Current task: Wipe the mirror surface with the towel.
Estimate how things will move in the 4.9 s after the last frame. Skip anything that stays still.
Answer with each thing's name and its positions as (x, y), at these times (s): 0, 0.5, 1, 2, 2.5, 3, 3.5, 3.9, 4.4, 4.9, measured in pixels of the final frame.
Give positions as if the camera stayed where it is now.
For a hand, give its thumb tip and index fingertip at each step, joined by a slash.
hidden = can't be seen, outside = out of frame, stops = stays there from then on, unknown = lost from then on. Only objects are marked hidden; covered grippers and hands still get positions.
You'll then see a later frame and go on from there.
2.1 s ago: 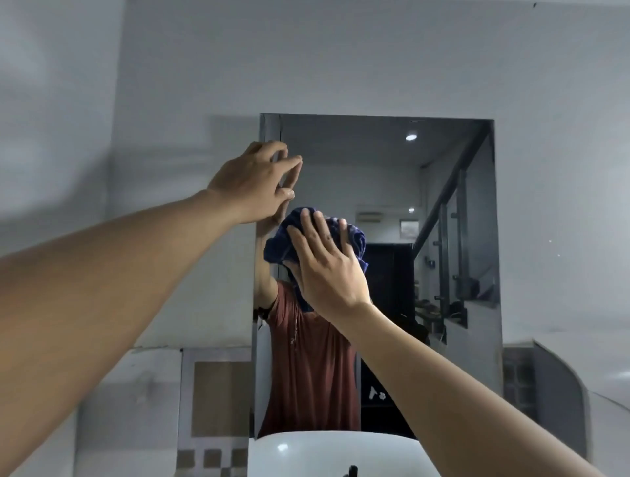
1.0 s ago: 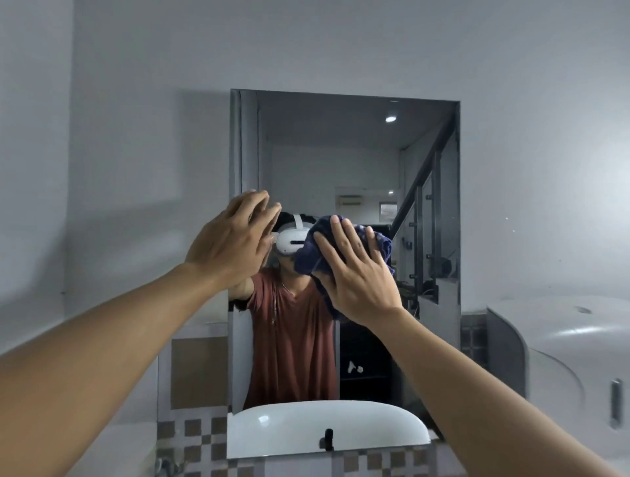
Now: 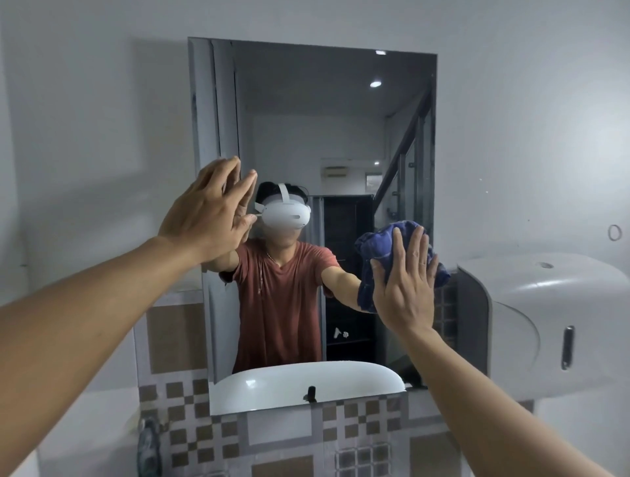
dark blue plaid towel: (396, 260) (321, 263) (242, 290) (371, 272) (394, 307) (333, 323) (252, 338) (264, 361) (352, 327) (391, 336)
left hand: (249, 219)/(246, 171) (248, 214)/(245, 165) (245, 213)/(245, 166) (252, 271)/(244, 224) (252, 270)/(245, 223) (250, 272)/(248, 223) (251, 271)/(249, 223) (243, 280)/(243, 234) (263, 317)/(267, 274) (264, 317)/(267, 273)
right hand: (379, 259)/(401, 232) (290, 271)/(309, 234) (218, 309)/(212, 274) (351, 278)/(363, 244) (378, 310)/(402, 277) (308, 335)/(319, 298) (230, 362)/(221, 328) (248, 383)/(231, 353) (333, 344)/(337, 304) (376, 342)/(396, 307)

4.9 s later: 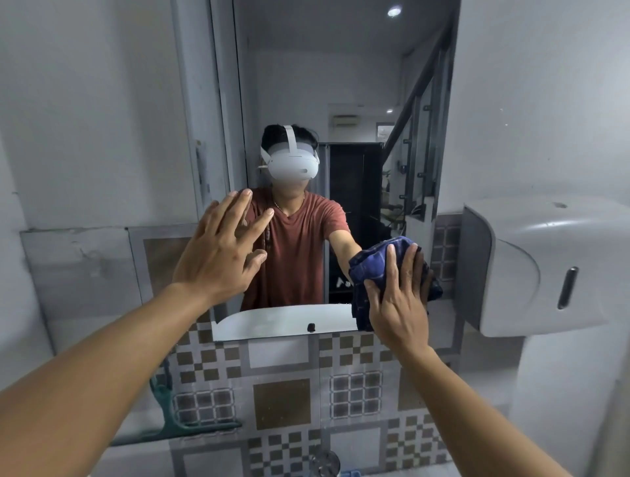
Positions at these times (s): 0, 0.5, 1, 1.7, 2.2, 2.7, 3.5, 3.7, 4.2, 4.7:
dark blue plaid towel: (389, 273) (371, 301) (300, 291) (274, 318) (358, 266) (398, 283) (308, 320) (274, 323) (234, 394) (215, 385)
left hand: (261, 251)/(264, 207) (262, 250)/(266, 204) (250, 229)/(257, 188) (247, 235)/(254, 195) (248, 238)/(256, 198) (250, 230)/(254, 193) (247, 223)/(251, 181) (246, 223)/(251, 181) (235, 239)/(243, 199) (196, 357)/(217, 333)
right hand: (373, 279)/(396, 246) (354, 310)/(371, 277) (278, 310)/(282, 274) (270, 338)/(244, 317) (340, 277)/(344, 242) (385, 283)/(409, 256) (301, 341)/(279, 312) (268, 344)/(243, 319) (228, 394)/(207, 377) (228, 347)/(213, 337)

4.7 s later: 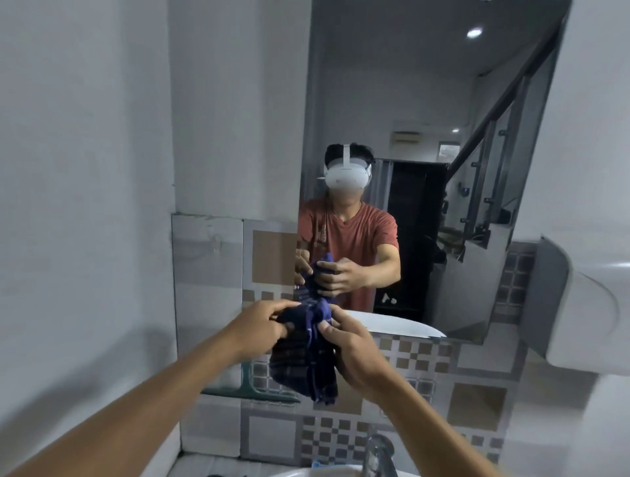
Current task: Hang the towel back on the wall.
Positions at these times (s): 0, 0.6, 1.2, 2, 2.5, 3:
dark blue plaid towel: (304, 352) (245, 306) (208, 222) (210, 248) (212, 251) (215, 251)
left hand: (291, 327)/(307, 313) (238, 264)/(236, 262) (186, 188)/(190, 183) (190, 220)/(205, 221) (199, 236)/(210, 217) (200, 234)/(205, 228)
right hand: (318, 324)/(306, 314) (273, 295)/(267, 264) (236, 199)/(223, 187) (231, 223)/(219, 220) (222, 238)/(214, 224) (226, 236)/(215, 229)

